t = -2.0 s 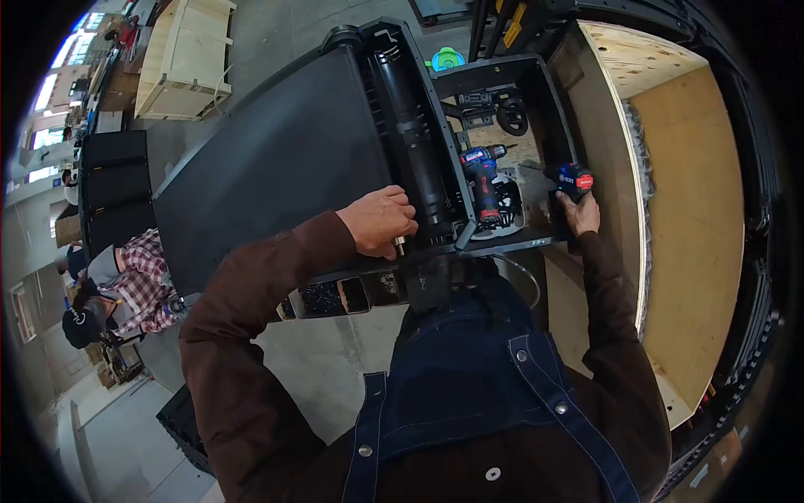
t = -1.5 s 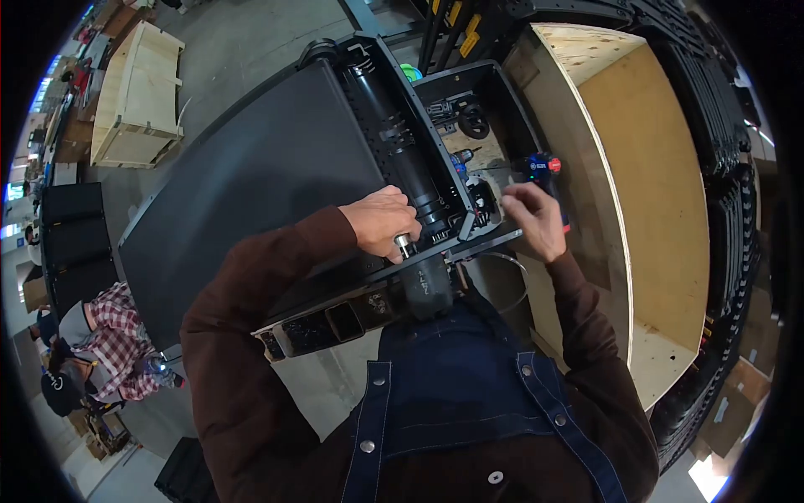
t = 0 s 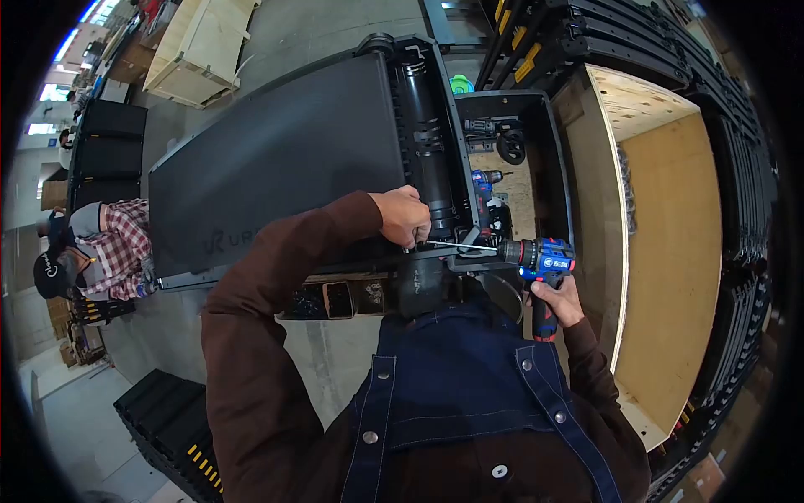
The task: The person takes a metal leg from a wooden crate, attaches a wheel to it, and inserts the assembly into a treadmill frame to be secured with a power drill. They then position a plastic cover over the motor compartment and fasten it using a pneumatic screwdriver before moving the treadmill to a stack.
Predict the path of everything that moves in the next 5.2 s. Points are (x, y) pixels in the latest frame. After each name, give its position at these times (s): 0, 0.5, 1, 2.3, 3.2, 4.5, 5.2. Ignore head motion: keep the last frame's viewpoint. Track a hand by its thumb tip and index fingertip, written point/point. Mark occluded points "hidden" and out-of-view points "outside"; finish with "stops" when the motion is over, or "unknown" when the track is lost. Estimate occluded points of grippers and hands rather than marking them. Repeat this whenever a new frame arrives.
blue cordless drill with long bit: (544, 267) (545, 253) (550, 251) (560, 227) (555, 232) stops
silver metal treadmill roller: (410, 243) (405, 246) (403, 247) (400, 258) (386, 245) (399, 247) (405, 248)
left hand: (407, 248)/(414, 246) (415, 245)/(418, 243) (415, 246)/(415, 240) (408, 261)/(410, 246) (377, 254)/(392, 245) (387, 256)/(402, 248) (391, 258)/(403, 243)
right hand: (533, 285)/(533, 276) (536, 274)/(529, 260) (534, 279)/(535, 263) (548, 229)/(549, 231) (384, 264)/(392, 270) (400, 279)/(379, 289) (428, 260)/(426, 255)

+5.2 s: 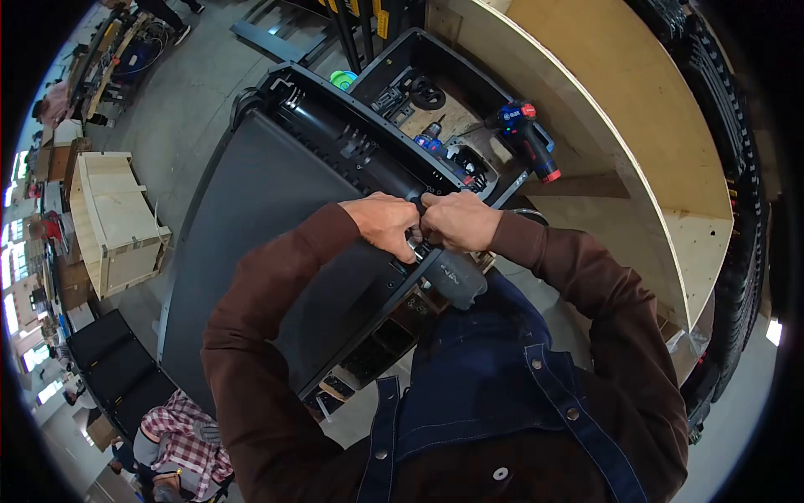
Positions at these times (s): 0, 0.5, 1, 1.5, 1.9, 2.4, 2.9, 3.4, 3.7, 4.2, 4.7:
blue cordless drill with long bit: (521, 127) (521, 127) (517, 125) (571, 151) (547, 177) (537, 157) (528, 149) (521, 147) (519, 148) (530, 156) (546, 98)
left hand: (409, 262)/(408, 241) (412, 261)/(410, 240) (408, 263)/(416, 248) (410, 260)/(417, 248) (409, 260)/(412, 251) (407, 264)/(416, 246) (410, 261)/(414, 244) (409, 265)/(420, 241) (425, 239)/(430, 217) (366, 289)/(345, 277) (363, 292)/(342, 278)
right hand: (441, 237)/(436, 234) (441, 252)/(427, 244) (515, 143)/(525, 136) (572, 179)/(556, 163) (555, 210)/(540, 198) (547, 191)/(536, 180) (539, 179)/(528, 165) (538, 182)/(522, 163) (530, 179)/(519, 170) (549, 191)/(531, 173) (547, 128)/(544, 118)

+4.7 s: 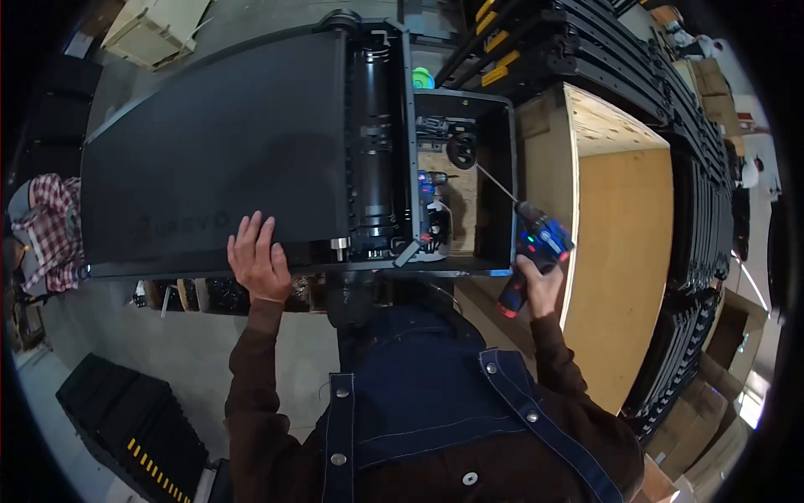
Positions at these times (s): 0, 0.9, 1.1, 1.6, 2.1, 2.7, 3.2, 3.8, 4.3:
blue cordless drill with long bit: (541, 241) (492, 223) stops
blue cordless drill with short bit: (428, 186) hidden hidden (470, 349) (453, 374) (481, 370) (513, 343) (557, 290) (571, 294)
left hand: (275, 244)/(270, 218) (240, 263)/(230, 243) (240, 305)/(239, 299) (270, 293)/(268, 289) (269, 301)/(270, 297) (378, 318)/(393, 314) (450, 276)/(457, 276) (489, 185)/(485, 182) (480, 186)/(477, 168)
right hand: (520, 260)/(525, 252) (439, 184)/(421, 183) (446, 202)/(457, 185) (458, 354)/(467, 336) (440, 377)/(448, 351) (458, 380)/(460, 344) (485, 358)/(494, 324) (527, 298)/(533, 286) (537, 300)/(544, 283)

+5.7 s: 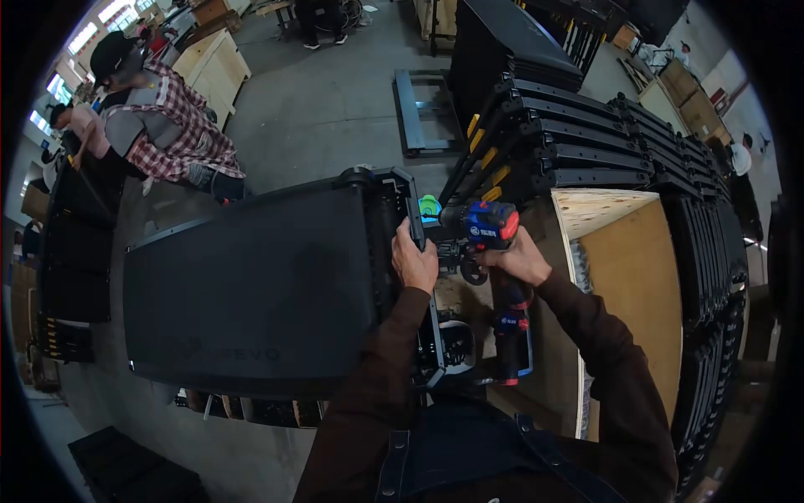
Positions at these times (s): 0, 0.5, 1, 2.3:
blue cordless drill with short bit: (490, 226) (423, 211) (315, 193) (425, 325)
left hand: (427, 241)/(408, 218) (389, 252)/(366, 227) (343, 259)/(320, 233) (254, 380)/(235, 360)
right hand: (482, 262)/(475, 240) (424, 251)/(420, 234) (338, 220)/(339, 209) (411, 345)/(435, 327)

